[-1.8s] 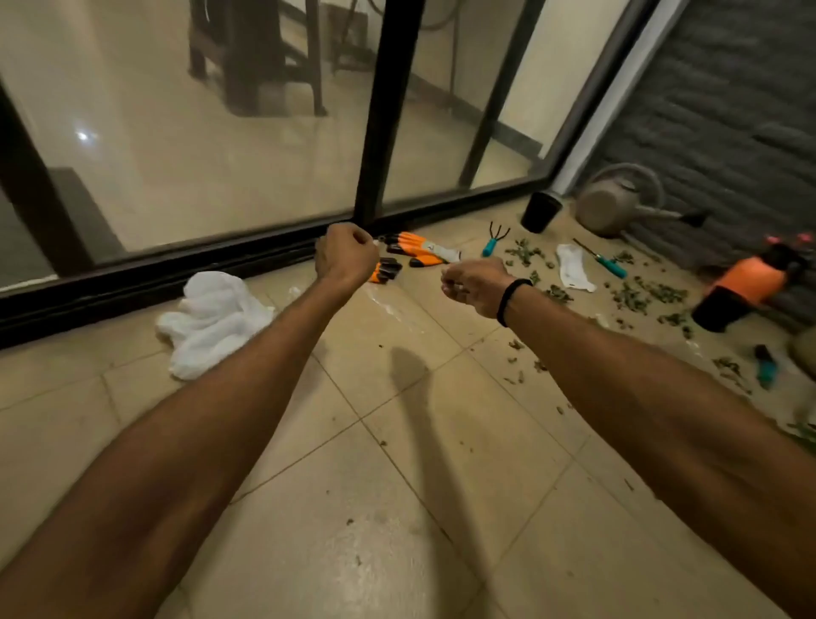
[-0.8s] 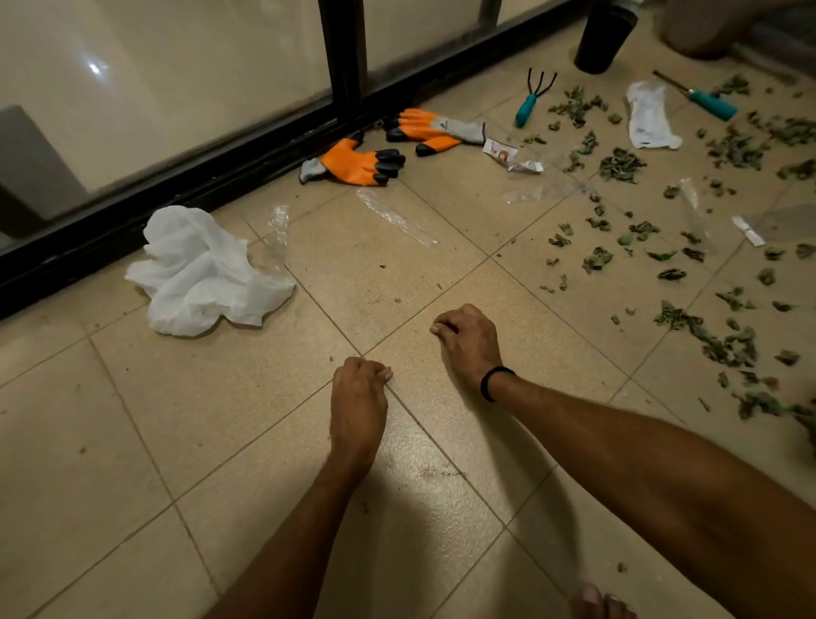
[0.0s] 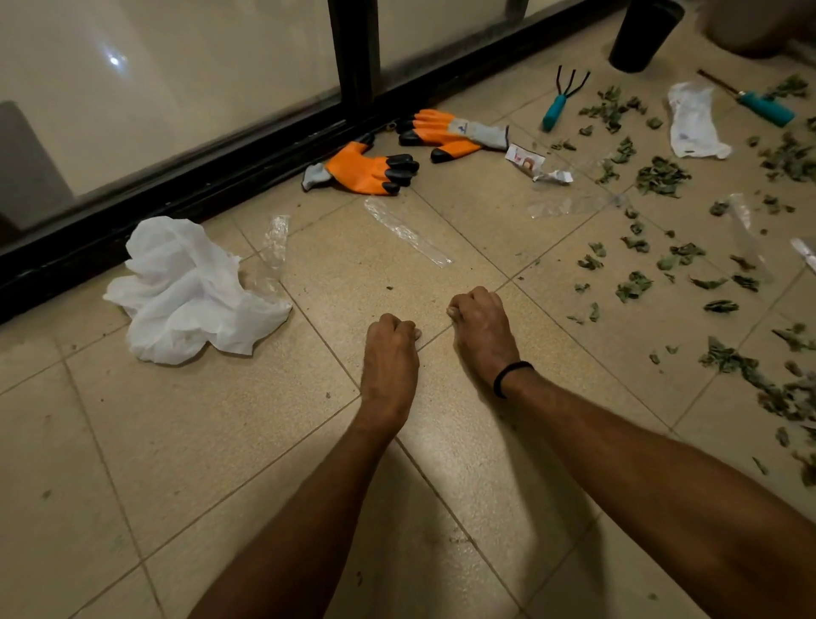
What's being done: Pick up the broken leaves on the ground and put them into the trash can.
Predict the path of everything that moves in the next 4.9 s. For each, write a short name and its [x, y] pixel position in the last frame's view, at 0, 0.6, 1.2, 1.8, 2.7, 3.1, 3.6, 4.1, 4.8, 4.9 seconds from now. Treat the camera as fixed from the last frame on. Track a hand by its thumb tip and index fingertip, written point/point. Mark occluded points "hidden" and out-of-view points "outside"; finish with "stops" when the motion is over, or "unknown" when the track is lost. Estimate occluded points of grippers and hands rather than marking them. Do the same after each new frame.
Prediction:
left hand: [410, 335]/[412, 334] [346, 348]/[350, 344] [351, 398]/[358, 387] [394, 417]/[394, 399] [290, 431]/[299, 429] [299, 469]/[307, 467] [299, 468]/[307, 469] [284, 447]/[292, 441] [245, 437]/[259, 429] [233, 440]/[247, 431]
right hand: [462, 308]/[455, 315] [395, 286]/[390, 290] [411, 330]/[406, 324] [418, 344]/[403, 345] [369, 481]/[357, 489] [348, 533]/[335, 526] [344, 575]/[337, 531] [358, 500]/[345, 508] [330, 400]/[329, 410] [332, 398]/[334, 418]

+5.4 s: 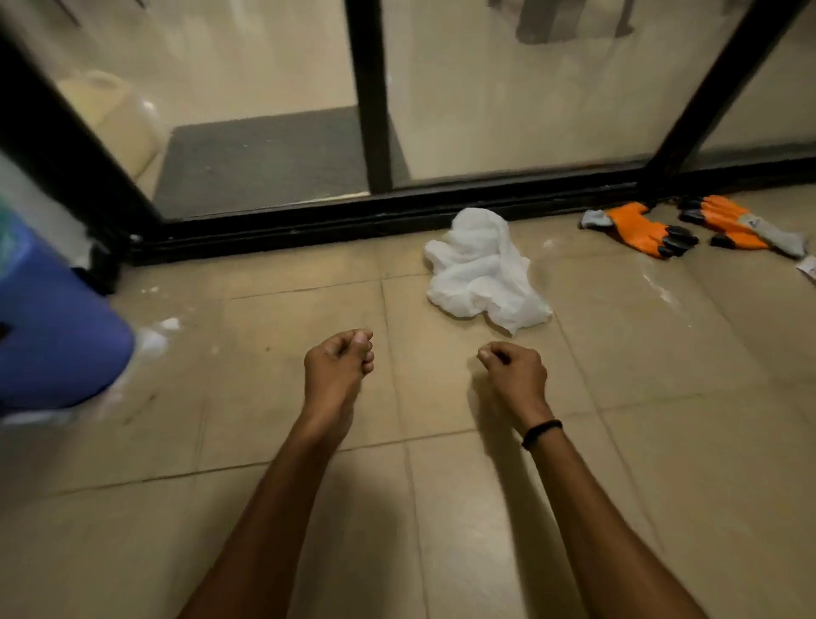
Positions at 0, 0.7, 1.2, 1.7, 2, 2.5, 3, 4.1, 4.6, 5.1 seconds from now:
left hand: [362, 336]/[372, 336] outside outside [270, 209]/[257, 202] [523, 205]/[513, 198] outside/[805, 413] outside outside outside outside
right hand: [485, 354]/[478, 358] outside outside [324, 213]/[327, 235] [601, 235]/[596, 262] outside outside outside outside outside

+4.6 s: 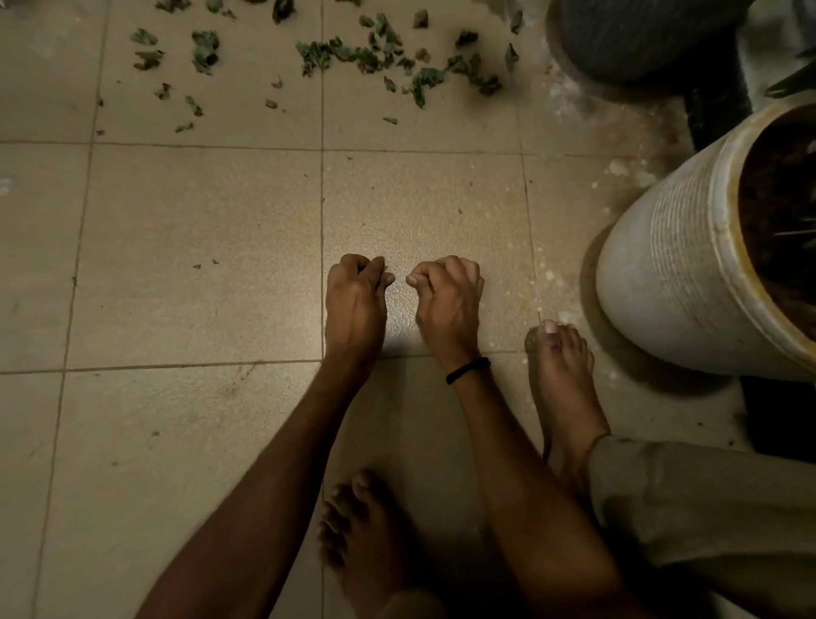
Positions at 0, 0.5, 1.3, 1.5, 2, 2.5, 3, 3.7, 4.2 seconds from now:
tiny green leaf scraps: [192, 106] [192, 106] [192, 106] [192, 106] [192, 106] [192, 106] [183, 104] [170, 102] hidden
left hand: [383, 274]/[378, 264] [373, 266]/[384, 262] [192, 282]/[190, 274] [175, 289]/[172, 277] [190, 273]/[190, 262] [192, 283]/[193, 263] [127, 151]/[140, 147] [153, 90]/[155, 82] [171, 93]/[179, 98]
right hand: [419, 274]/[415, 282] [460, 223]/[460, 217] [271, 249]/[264, 249] [215, 264]/[228, 276] [221, 248]/[208, 253] [215, 200]/[214, 199] [175, 121]/[184, 112] [272, 91]/[268, 89] [274, 97]/[274, 79]

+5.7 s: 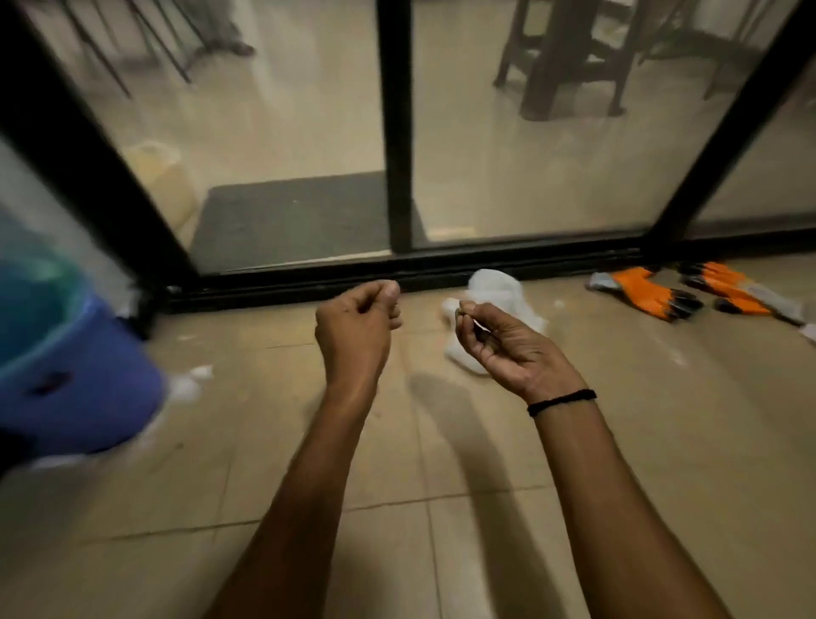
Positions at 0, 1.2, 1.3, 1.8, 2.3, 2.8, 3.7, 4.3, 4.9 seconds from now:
left hand: [375, 286]/[380, 286] outside [26, 273]/[36, 286] [522, 230]/[513, 241] outside outside outside outside outside
right hand: [452, 308]/[448, 302] [66, 284]/[68, 289] [125, 274]/[126, 277] [590, 254]/[594, 250] outside outside outside outside outside

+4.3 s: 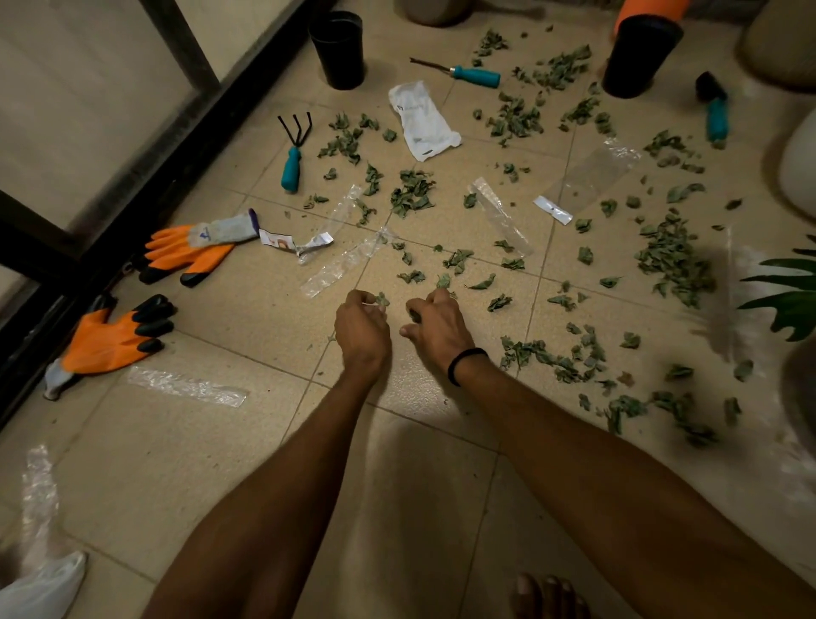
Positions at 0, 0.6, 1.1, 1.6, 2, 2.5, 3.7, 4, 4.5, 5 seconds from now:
bunch of green leaf pieces: [467, 319] [496, 306] [499, 304] [477, 285] [453, 259] [454, 279] [443, 280] [437, 278] [303, 283] outside
small bunch of green leaf pieces: [377, 305] [395, 308] hidden hidden hidden hidden hidden hidden hidden outside
left hand: [373, 308]/[373, 300] [387, 307]/[389, 306] [443, 306]/[430, 276] [451, 302]/[449, 312] [416, 288]/[408, 260] [427, 281]/[415, 275] [400, 296]/[401, 293] [384, 293]/[390, 296] [207, 288]/[211, 290] outside
right hand: [407, 327]/[414, 314] [493, 307]/[492, 292] [499, 304]/[502, 301] [480, 285]/[478, 287] [465, 268]/[456, 246] [460, 278]/[459, 282] [457, 278]/[449, 274] [447, 276]/[437, 284] [295, 293]/[281, 277] outside

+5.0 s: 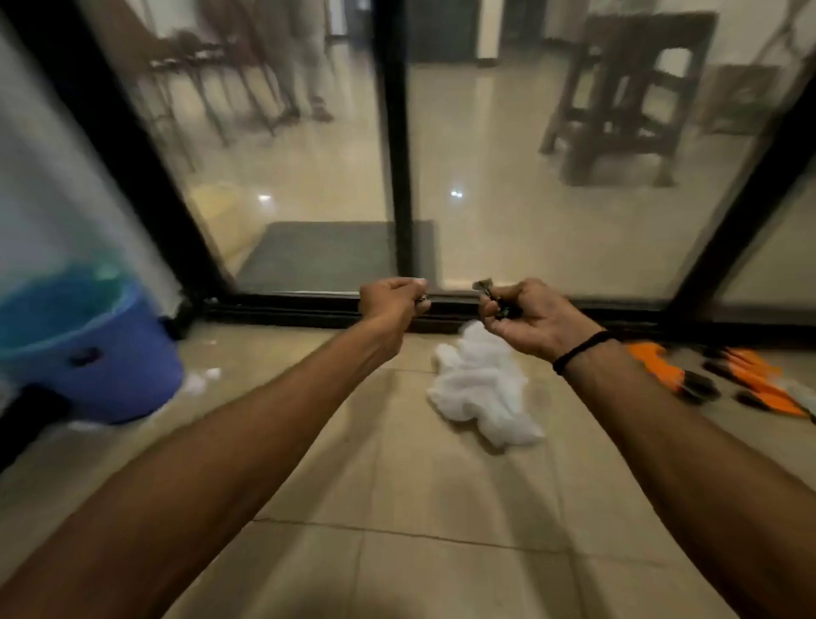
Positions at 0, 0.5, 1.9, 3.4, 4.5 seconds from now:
bunch of green leaf pieces: [492, 299] [119, 307] hidden hidden hidden
small bunch of green leaf pieces: [422, 303] [43, 318] hidden hidden hidden
left hand: [425, 283]/[423, 285] [31, 304]/[23, 308] [322, 194]/[335, 215] outside outside
right hand: [494, 299]/[487, 291] [113, 305]/[90, 300] [400, 233]/[387, 231] outside unknown

